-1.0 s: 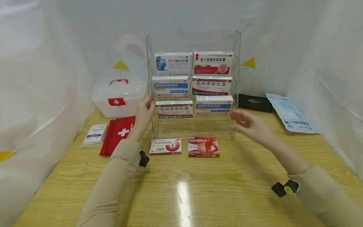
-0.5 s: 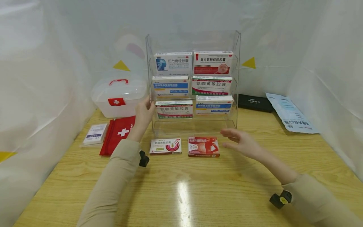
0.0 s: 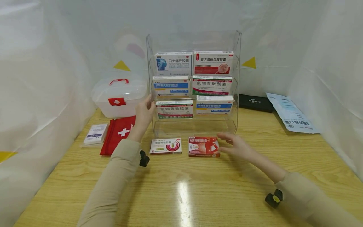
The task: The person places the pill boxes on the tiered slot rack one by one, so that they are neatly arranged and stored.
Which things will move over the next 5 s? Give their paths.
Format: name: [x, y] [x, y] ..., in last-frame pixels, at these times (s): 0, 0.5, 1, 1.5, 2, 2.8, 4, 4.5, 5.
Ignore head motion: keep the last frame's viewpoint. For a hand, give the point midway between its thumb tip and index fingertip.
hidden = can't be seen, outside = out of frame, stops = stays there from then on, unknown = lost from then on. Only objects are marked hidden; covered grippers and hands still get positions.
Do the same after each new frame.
red pill box: [204, 147] [204, 147] [203, 148] [203, 149] [203, 150] [201, 149] [187, 124] [180, 124] [173, 128]
right hand: [219, 142] [217, 143] [216, 146] [215, 147] [217, 143] [216, 141] [200, 119] [192, 121] [185, 123]

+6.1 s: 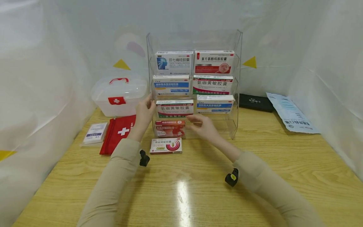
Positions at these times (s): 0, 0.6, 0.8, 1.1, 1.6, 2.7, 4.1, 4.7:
white pill box with red arcs: [166, 146] [166, 146] [166, 146] [166, 146] [166, 146] [165, 147] [182, 149] [203, 139]
right hand: [188, 123] [189, 137] [185, 141] [181, 144] [179, 144] [177, 148] [194, 141] [217, 132]

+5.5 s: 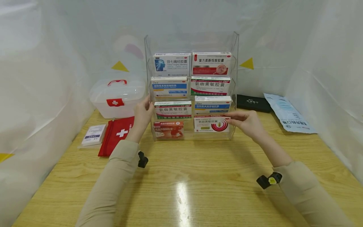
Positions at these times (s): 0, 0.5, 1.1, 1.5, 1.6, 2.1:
right hand: [227, 118] [223, 117] [220, 122] stops

